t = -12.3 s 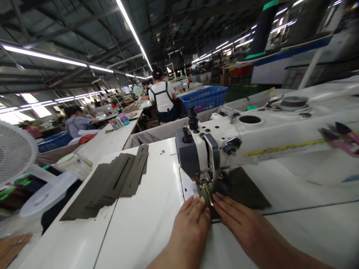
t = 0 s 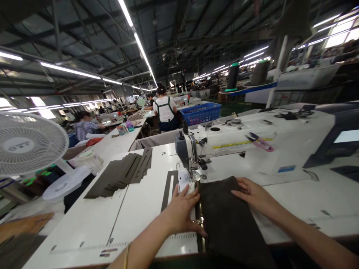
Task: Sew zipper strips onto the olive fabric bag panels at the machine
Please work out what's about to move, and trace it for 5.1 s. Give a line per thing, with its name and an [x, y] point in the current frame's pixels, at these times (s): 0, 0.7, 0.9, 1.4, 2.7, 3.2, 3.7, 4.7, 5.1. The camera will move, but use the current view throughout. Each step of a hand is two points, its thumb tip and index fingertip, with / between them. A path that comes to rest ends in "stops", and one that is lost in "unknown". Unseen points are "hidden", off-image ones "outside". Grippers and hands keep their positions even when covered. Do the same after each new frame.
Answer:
olive fabric panel with gold zipper: [230, 220] [230, 214] [229, 214] [227, 211] [229, 216] [229, 210] [230, 208] [229, 204] [231, 205]
slotted olive zipper trim strip: [170, 191] [170, 191] [170, 191] [170, 191] [183, 231] [204, 214] [209, 206] [210, 198] [210, 203]
left hand: [207, 240]/[205, 195] [215, 243]/[203, 187] [214, 241]/[202, 187] [211, 253]/[212, 238] [177, 235]/[184, 216] [190, 206]/[196, 196] [199, 205]/[201, 197] [192, 203]/[201, 192] [191, 203]/[201, 195]

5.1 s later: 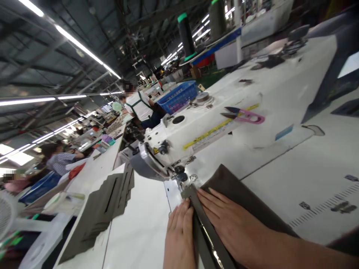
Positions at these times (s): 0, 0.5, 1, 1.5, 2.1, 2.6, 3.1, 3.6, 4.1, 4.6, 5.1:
olive fabric panel with gold zipper: [233, 213] [218, 203] [207, 189] [212, 189] [210, 186] [217, 195] [222, 196] [212, 187] [206, 180] [203, 179] [203, 180]
slotted olive zipper trim strip: [205, 232] [200, 215] [193, 203] [197, 206] [195, 202] [194, 202] [197, 205] [193, 197] [188, 189] [186, 190] [194, 192]
left hand: [184, 227]/[194, 210] [189, 214]/[192, 204] [185, 201]/[187, 193] [184, 202]/[186, 192] [184, 196]/[186, 190] [182, 214]/[188, 202] [188, 212]/[190, 205] [183, 200]/[185, 193] [180, 197]/[185, 190] [183, 207]/[185, 191] [184, 210]/[192, 202]
right hand: [209, 222]/[190, 204] [209, 214]/[186, 203] [200, 201]/[178, 191] [203, 202]/[181, 191] [195, 197]/[180, 188] [210, 245]/[197, 242] [215, 241]/[202, 241] [203, 224]/[189, 223] [194, 206]/[185, 210] [186, 188]/[185, 196] [192, 181]/[192, 186]

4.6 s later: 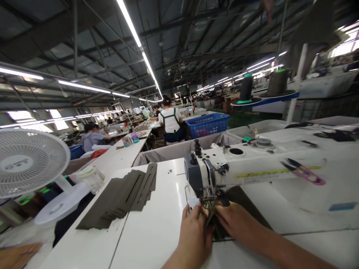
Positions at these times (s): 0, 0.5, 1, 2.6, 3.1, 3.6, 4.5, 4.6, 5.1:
olive fabric panel with gold zipper: [238, 211] [237, 212] [238, 211] [234, 213] [239, 212] [240, 212] [234, 201] stops
slotted olive zipper trim strip: [211, 214] [219, 220] [221, 220] [220, 220] [215, 218] [217, 215] [212, 206] stops
left hand: [209, 230]/[214, 214] [210, 233]/[221, 228] [215, 230]/[220, 229] [216, 233]/[220, 232] [209, 238]/[217, 229] [214, 235]/[219, 232] [208, 216]/[212, 213] [208, 216]/[212, 213] [208, 213]/[211, 213]
right hand: [218, 212]/[213, 219] [222, 208]/[220, 213] [220, 202]/[221, 208] unknown

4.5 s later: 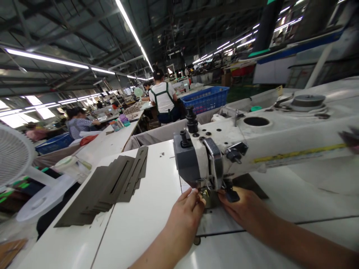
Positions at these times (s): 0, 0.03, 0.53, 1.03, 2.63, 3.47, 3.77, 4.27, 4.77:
olive fabric panel with gold zipper: [238, 188] [238, 188] [236, 185] [235, 184] [253, 198] [253, 215] [253, 219] [268, 239] [263, 234]
slotted olive zipper trim strip: [209, 196] [209, 196] [208, 194] [207, 194] [215, 204] [238, 199] [245, 197] [249, 201] [246, 190]
left hand: [204, 208]/[209, 203] [204, 208]/[209, 203] [204, 203]/[207, 202] [202, 203]/[206, 202] [218, 227]/[221, 245] unknown
right hand: [224, 195]/[216, 204] [224, 196]/[215, 203] [222, 194]/[215, 199] [221, 192]/[215, 197] [231, 235]/[213, 236] unknown

